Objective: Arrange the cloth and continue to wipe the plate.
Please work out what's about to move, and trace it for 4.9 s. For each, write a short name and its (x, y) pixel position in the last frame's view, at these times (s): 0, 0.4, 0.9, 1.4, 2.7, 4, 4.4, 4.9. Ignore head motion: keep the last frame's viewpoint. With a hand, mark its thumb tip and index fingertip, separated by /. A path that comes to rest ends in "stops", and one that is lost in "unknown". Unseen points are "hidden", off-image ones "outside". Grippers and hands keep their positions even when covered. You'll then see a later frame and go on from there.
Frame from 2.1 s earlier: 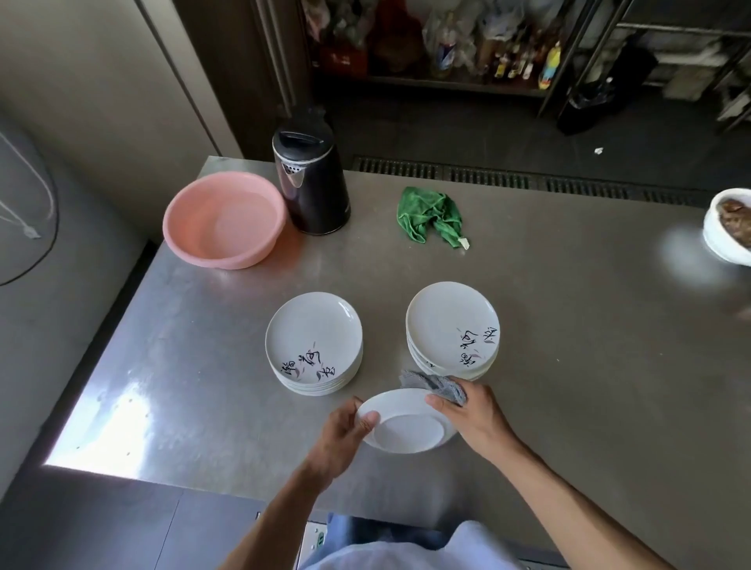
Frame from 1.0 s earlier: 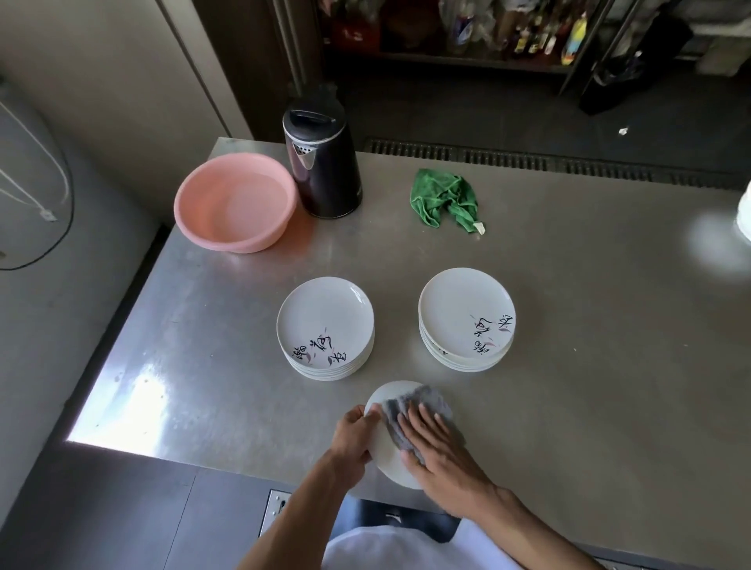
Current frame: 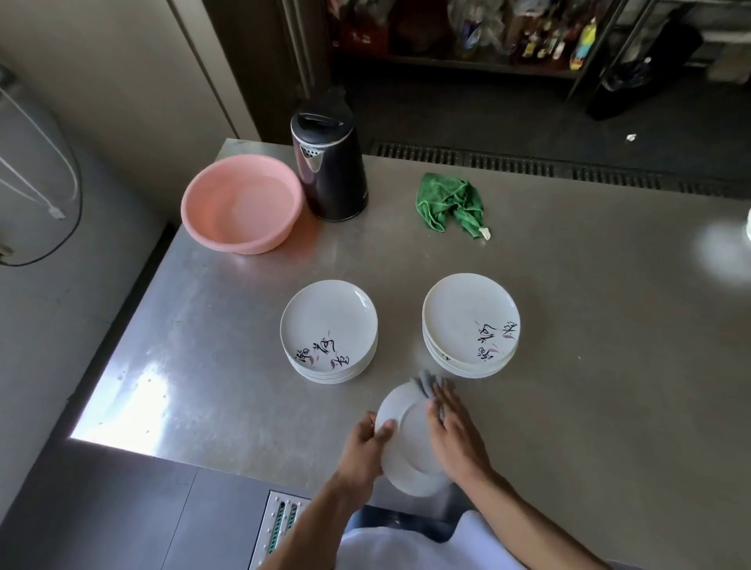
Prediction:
gray cloth: (432, 389) (399, 395) (423, 386) (411, 398) (380, 405) (482, 397) (482, 440) (451, 422)
white plate with black calligraphy: (417, 438) (420, 449) (411, 436) (413, 457) (414, 456) (434, 426) (441, 367) (462, 318)
left hand: (396, 424)/(395, 429) (408, 437)/(412, 433) (398, 446)/(394, 424) (400, 451)/(401, 438) (393, 443)/(394, 433) (390, 421)/(390, 410) (399, 377)/(405, 364) (426, 329)/(431, 322)
right hand: (430, 400)/(427, 373) (400, 415)/(395, 387) (421, 399)/(430, 375) (401, 417)/(397, 386) (390, 418)/(380, 394) (459, 398)/(458, 393) (495, 392)/(482, 402) (456, 404)/(455, 413)

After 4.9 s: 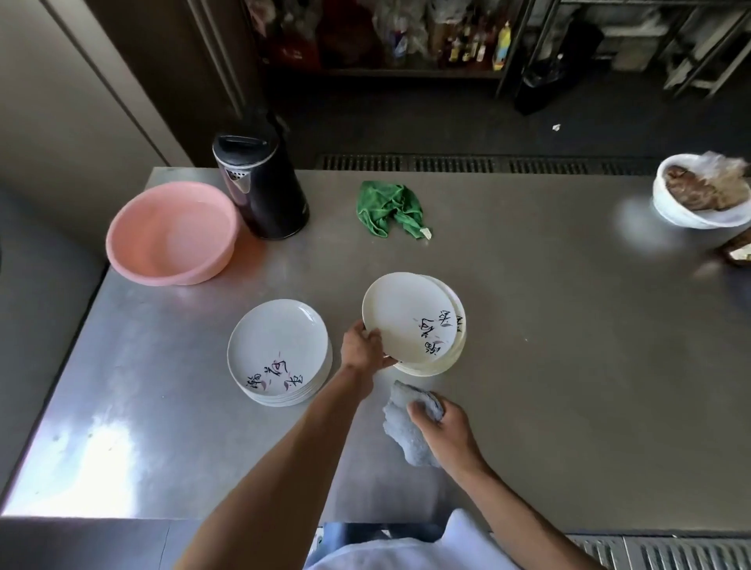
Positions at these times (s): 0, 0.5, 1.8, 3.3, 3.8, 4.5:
gray cloth: (408, 423) (408, 412) (330, 353) (403, 420) (408, 418) (360, 412)
white plate with black calligraphy: (278, 347) (278, 347) (276, 348) (400, 447) (394, 442) (396, 438)
left hand: (375, 335)/(380, 327) (382, 330)/(376, 312) (232, 380)/(242, 371) (354, 451)/(374, 427) (348, 443)/(369, 422) (361, 443)/(372, 431)
right hand: (412, 405)/(411, 413) (411, 393)/(409, 395) (326, 341)/(319, 347) (385, 448)/(385, 408) (393, 442)/(388, 410) (357, 439)/(345, 405)

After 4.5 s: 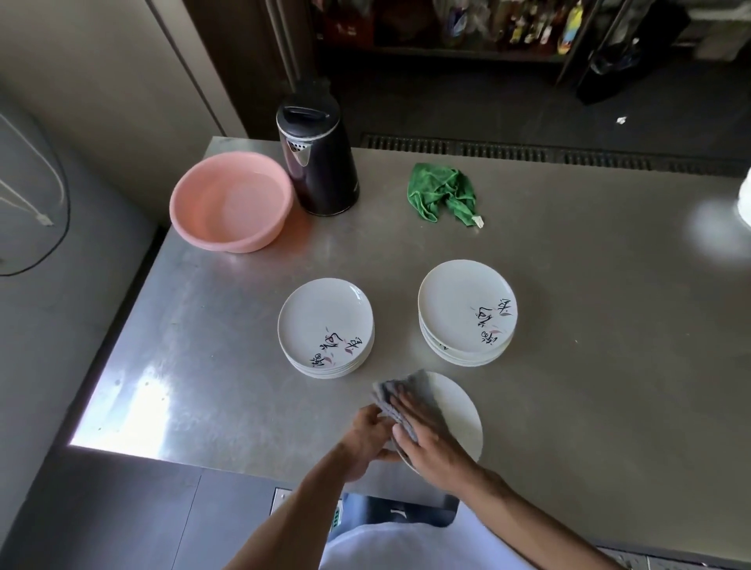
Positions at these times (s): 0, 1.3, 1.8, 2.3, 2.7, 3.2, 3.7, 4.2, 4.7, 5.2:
gray cloth: (401, 394) (417, 390) (385, 404) (380, 407) (386, 398) (379, 407) (426, 393) (426, 390) (405, 411) (428, 390)
white plate with black calligraphy: (434, 423) (410, 424) (422, 431) (417, 435) (420, 427) (415, 425) (411, 425) (411, 425) (403, 412) (407, 400)
left hand: (399, 424)/(410, 414) (388, 430)/(380, 421) (397, 440)/(402, 425) (390, 421)/(391, 418) (395, 433)/(399, 421) (393, 434)/(398, 421) (390, 440)/(394, 421) (382, 438)/(378, 420) (379, 420)/(371, 388) (386, 396)/(386, 397)
right hand: (396, 419)/(387, 385) (401, 405)/(399, 378) (388, 423)/(379, 395) (381, 424)/(373, 396) (386, 419)/(379, 392) (381, 423)/(370, 401) (410, 406)/(418, 382) (410, 405)/(416, 383) (401, 433)/(394, 407) (441, 401)/(429, 390)

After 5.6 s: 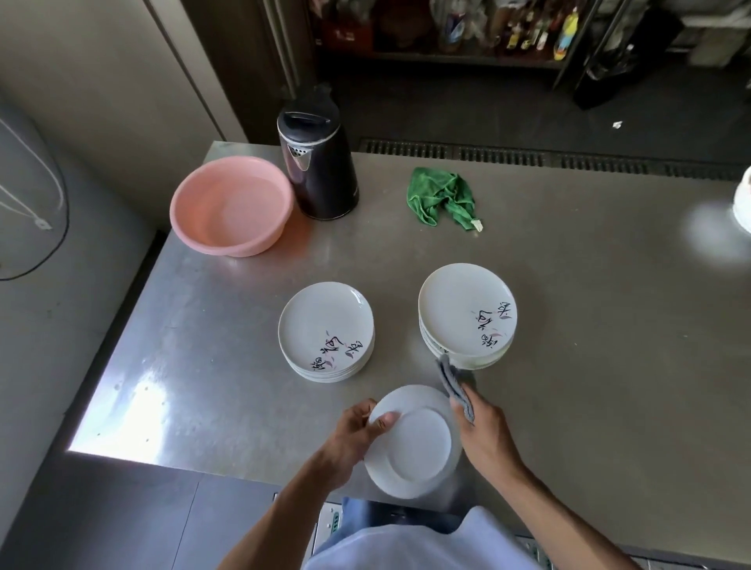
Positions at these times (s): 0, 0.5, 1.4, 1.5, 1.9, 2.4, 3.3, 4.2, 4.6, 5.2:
gray cloth: (456, 384) (425, 435) (418, 392) (425, 390) (430, 391) (392, 401) (410, 398) (435, 388) (398, 397) (418, 393)
white plate with black calligraphy: (413, 441) (418, 439) (422, 444) (423, 443) (420, 438) (423, 443) (415, 445) (415, 428) (416, 446) (402, 420)
left hand: (400, 415)/(387, 423) (387, 408)/(396, 420) (407, 414)/(412, 409) (408, 416)/(413, 410) (406, 427)/(411, 414) (408, 434)/(411, 424) (410, 442)/(409, 424) (405, 451)/(406, 424) (405, 437)/(407, 424) (399, 427)/(395, 412)
right hand: (452, 400)/(444, 366) (422, 465)/(410, 428) (416, 404)/(414, 373) (419, 401)/(418, 370) (424, 400)/(422, 372) (390, 431)/(384, 397) (408, 416)/(405, 380) (423, 392)/(428, 364) (395, 417)/(391, 384) (412, 405)/(411, 374)

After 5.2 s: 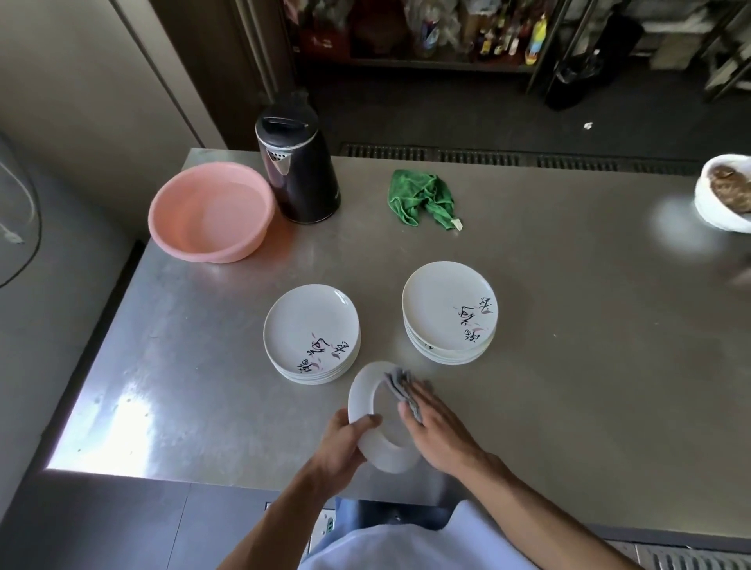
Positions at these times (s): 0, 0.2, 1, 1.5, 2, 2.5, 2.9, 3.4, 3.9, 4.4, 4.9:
gray cloth: (405, 389) (367, 404) (414, 414) (485, 349) (453, 395) (434, 388) (424, 376) (347, 345) (346, 348) (349, 347) (384, 357)
white plate with black calligraphy: (390, 417) (401, 416) (397, 412) (422, 373) (430, 308) (446, 305) (453, 306) stops
white plate with black calligraphy: (311, 329) (311, 329) (311, 329) (311, 329) (311, 329) (311, 329) (311, 329) (311, 329) (311, 330) (310, 328) (364, 368)
left hand: (387, 423)/(384, 410) (393, 434)/(393, 417) (389, 394)/(401, 395) (372, 374)/(380, 372) (391, 321)/(398, 312) (406, 313)/(409, 304) (378, 309)/(376, 303) (281, 350)/(270, 342) (271, 354)/(267, 340) (267, 350)/(268, 340) (323, 379)/(341, 339)
right hand: (399, 402)/(397, 371) (367, 424)/(358, 392) (424, 426)/(407, 395) (451, 347)/(455, 341) (450, 367)/(451, 383) (431, 372)/(427, 372) (426, 368)/(421, 372) (342, 359)/(347, 327) (343, 361)/(348, 334) (345, 356)/(350, 332) (384, 360)/(383, 336)

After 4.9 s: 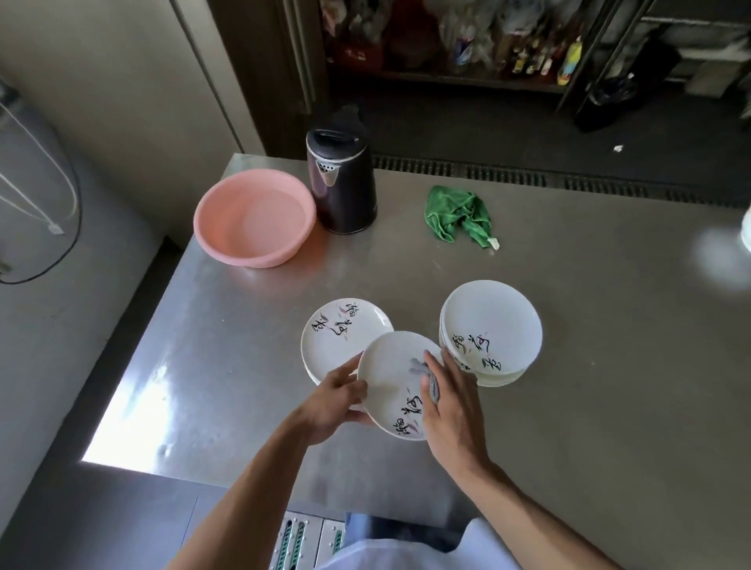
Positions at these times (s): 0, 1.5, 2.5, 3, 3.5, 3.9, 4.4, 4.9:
gray cloth: (426, 376) (448, 442) (427, 413) (445, 406) (437, 411) (434, 414) (414, 419) (424, 407)
white plate with black calligraphy: (405, 385) (441, 444) (446, 439) (433, 439) (440, 451) (431, 446) (438, 453) (422, 431)
left hand: (364, 394)/(383, 354) (404, 452)/(423, 425) (425, 447)/(418, 423) (407, 460)/(405, 427) (413, 466)/(421, 439) (399, 470)/(405, 443) (414, 468)/(420, 450) (401, 445)/(397, 431)
right hand: (426, 379)/(426, 354) (440, 467)/(433, 433) (422, 430)/(418, 402) (437, 419)/(442, 398) (420, 429)/(421, 403) (421, 431)/(424, 403) (408, 436)/(405, 406) (409, 425)/(412, 402)

